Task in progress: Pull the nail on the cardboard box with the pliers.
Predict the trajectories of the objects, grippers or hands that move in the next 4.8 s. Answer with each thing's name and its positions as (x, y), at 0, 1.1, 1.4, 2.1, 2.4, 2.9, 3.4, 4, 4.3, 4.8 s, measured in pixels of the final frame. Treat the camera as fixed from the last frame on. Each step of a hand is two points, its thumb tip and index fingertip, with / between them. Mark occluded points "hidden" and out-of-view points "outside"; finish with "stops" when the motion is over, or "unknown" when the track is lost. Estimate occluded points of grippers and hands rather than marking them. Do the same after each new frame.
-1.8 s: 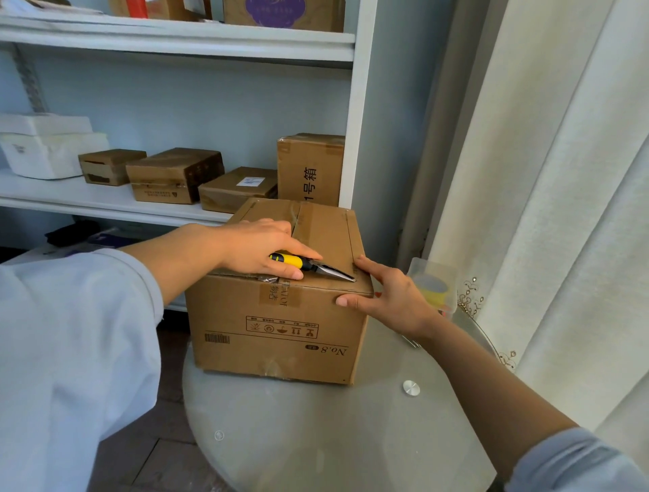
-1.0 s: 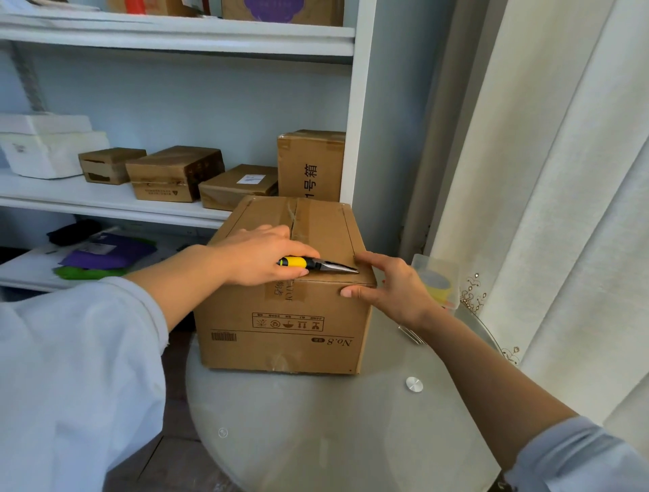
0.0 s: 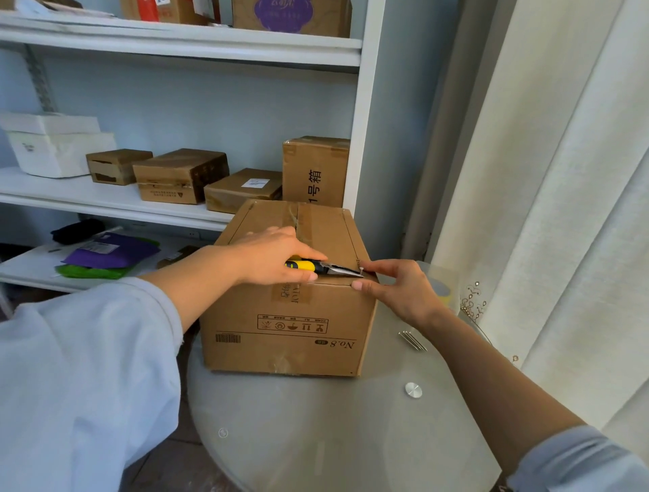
yellow and black needle-nose pliers: (320, 267) (317, 269) (323, 260) (320, 267) (316, 264) (323, 259) (359, 254) (364, 252) (356, 249) (290, 234)
large taped cardboard box: (289, 290) (289, 290) (289, 290) (289, 290) (289, 290) (289, 290) (305, 282) (307, 281) (305, 283) (268, 288)
steel nail: (361, 272) (360, 269) (362, 267) (362, 269) (361, 264) (375, 242) (406, 291) (409, 336) hidden hidden
left hand: (319, 272)/(335, 249) (316, 274)/(334, 250) (322, 262)/(336, 244) (318, 270)/(332, 252) (315, 268)/(327, 253) (321, 266)/(331, 242) (362, 255)/(350, 240) (362, 256)/(350, 243) (355, 251)/(334, 251) (291, 237)/(269, 251)
right hand: (352, 280)/(360, 260) (358, 253)/(351, 265) (366, 249)/(356, 268) (367, 273)/(360, 264) (367, 271)/(358, 263) (376, 232)/(369, 242) (401, 303)/(404, 300) (415, 339)/(410, 337) (392, 282)/(410, 266) (271, 272)/(328, 246)

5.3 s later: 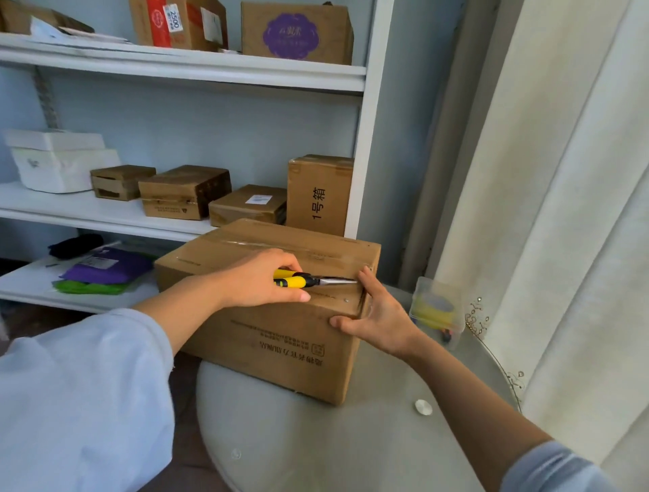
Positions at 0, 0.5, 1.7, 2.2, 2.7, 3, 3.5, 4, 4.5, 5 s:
yellow and black needle-nose pliers: (310, 280) (316, 278) (316, 275) (318, 277) (320, 284) (318, 295) (320, 302) (318, 278) (316, 285) (318, 284)
left hand: (310, 296)/(306, 277) (315, 292)/(323, 267) (312, 286)/(328, 261) (317, 288)/(332, 266) (317, 288)/(332, 264) (315, 302)/(323, 281) (321, 307)/(323, 278) (315, 288)/(332, 261) (313, 290)/(327, 271) (317, 291)/(332, 264)
right hand: (327, 320)/(358, 266) (348, 322)/(364, 267) (348, 322)/(362, 266) (345, 322)/(361, 263) (343, 324)/(361, 265) (342, 325)/(360, 267) (341, 325)/(360, 266) (343, 323)/(360, 266) stops

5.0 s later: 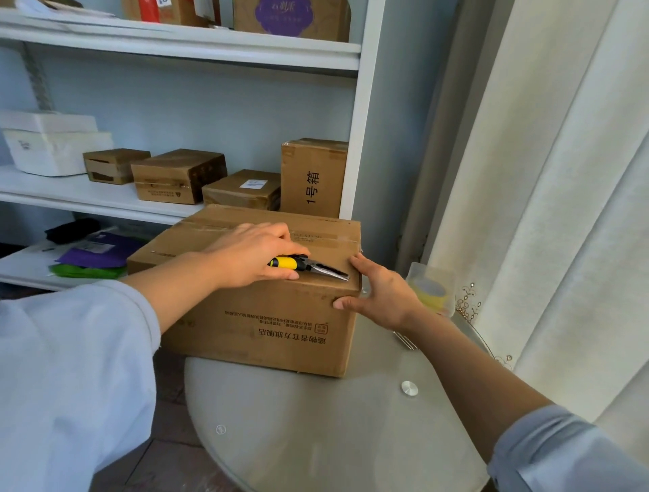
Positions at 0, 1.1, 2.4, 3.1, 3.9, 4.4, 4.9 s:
left hand: (301, 271)/(318, 245) (301, 269)/(314, 251) (301, 272)/(313, 244) (302, 269)/(316, 251) (302, 271)/(310, 251) (302, 276)/(312, 256) (302, 275)/(312, 257)
right hand: (330, 299)/(348, 250) (331, 295)/(349, 251) (338, 291)/(350, 256) (338, 288)/(348, 258) (350, 260)/(344, 260) (349, 260)/(348, 254) (357, 270)/(348, 255)

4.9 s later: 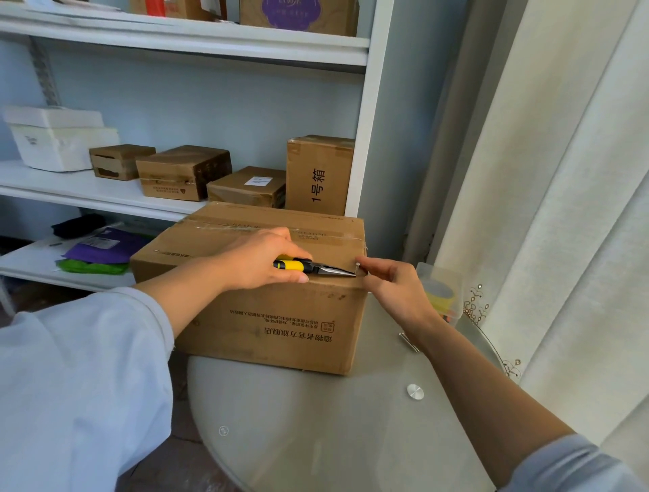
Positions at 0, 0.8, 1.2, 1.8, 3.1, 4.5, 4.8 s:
yellow and black needle-nose pliers: (310, 267) (310, 265) (312, 269) (317, 250) (384, 256) (283, 240) (300, 255)
large taped cardboard box: (260, 286) (260, 286) (260, 286) (260, 286) (285, 279) (278, 292) (291, 286)
steel nail: (357, 268) (355, 264) (355, 268) (362, 237) (411, 342) hidden hidden
left hand: (307, 276)/(317, 257) (308, 273)/(316, 254) (309, 277)/(318, 251) (316, 258)/(324, 243) (382, 262)/(363, 245) (287, 246)/(267, 241) (305, 263)/(288, 248)
right hand: (363, 271)/(355, 255) (356, 257)/(353, 252) (353, 259)/(353, 255) (363, 228)/(359, 230) (412, 342)/(416, 344) (227, 312)/(295, 258) (294, 305)/(329, 257)

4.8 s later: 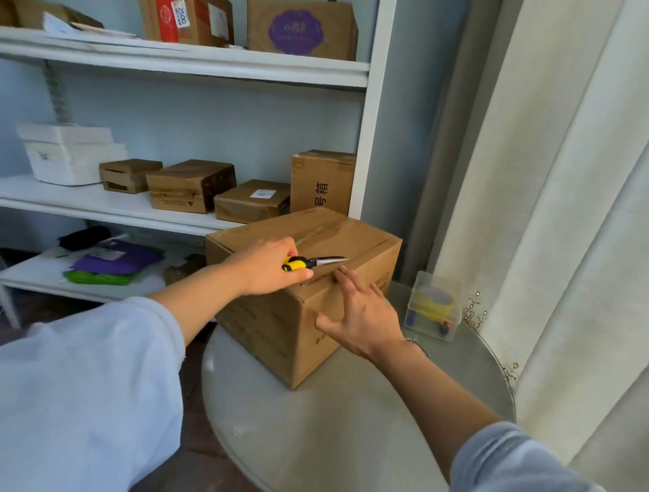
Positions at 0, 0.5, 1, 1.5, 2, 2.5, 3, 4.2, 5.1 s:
yellow and black needle-nose pliers: (310, 263) (329, 257) (342, 267) (328, 271) (329, 263) (325, 272) stops
steel nail: (303, 285) (303, 285) (303, 285) (303, 285) (303, 285) (366, 283) (367, 276) stops
left hand: (315, 270)/(299, 256) (330, 264)/(315, 251) (344, 281)/(336, 261) (327, 282)/(332, 262) (329, 274)/(337, 257) (327, 277)/(325, 266) stops
right hand: (305, 308)/(336, 265) (327, 307)/(343, 272) (345, 316)/(360, 273) (364, 312)/(374, 263) (357, 313)/(367, 261) (351, 308)/(364, 262) (359, 287)/(367, 266) (360, 286)/(367, 267) (363, 259)/(363, 264)

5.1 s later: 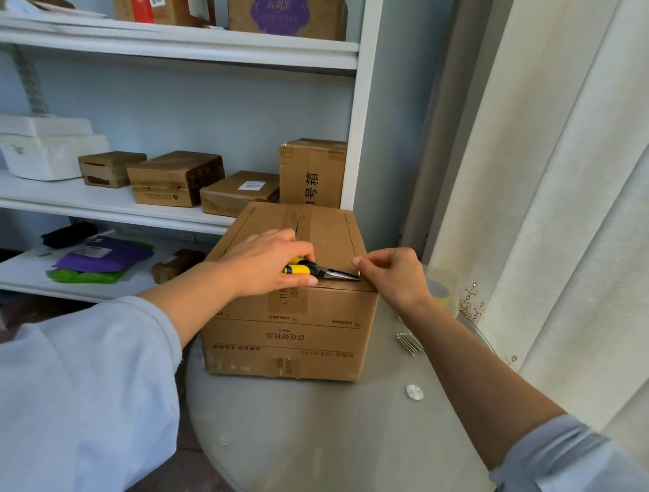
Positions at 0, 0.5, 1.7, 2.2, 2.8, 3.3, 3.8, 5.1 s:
yellow and black needle-nose pliers: (316, 271) (323, 271) (372, 265) (374, 261) (351, 237) (304, 252) (291, 277) (312, 279)
large taped cardboard box: (290, 293) (290, 293) (311, 284) (313, 283) (307, 288) (302, 293) (269, 297) (258, 303)
steel nail: (358, 271) (365, 269) (406, 280) (392, 346) hidden hidden hidden hidden
left hand: (319, 280)/(316, 262) (324, 277)/(318, 265) (380, 271)/(348, 253) (381, 266)/(350, 249) (352, 244)/(331, 233) (283, 266)/(288, 250) (290, 295)/(292, 268) (315, 288)/(314, 273)
right hand: (354, 255)/(354, 260) (372, 270)/(362, 264) (405, 287)/(402, 288) (398, 345)/(408, 345) (331, 286)/(364, 246) (250, 308)/(312, 260) (310, 314)/(344, 255) (337, 316)/(350, 255)

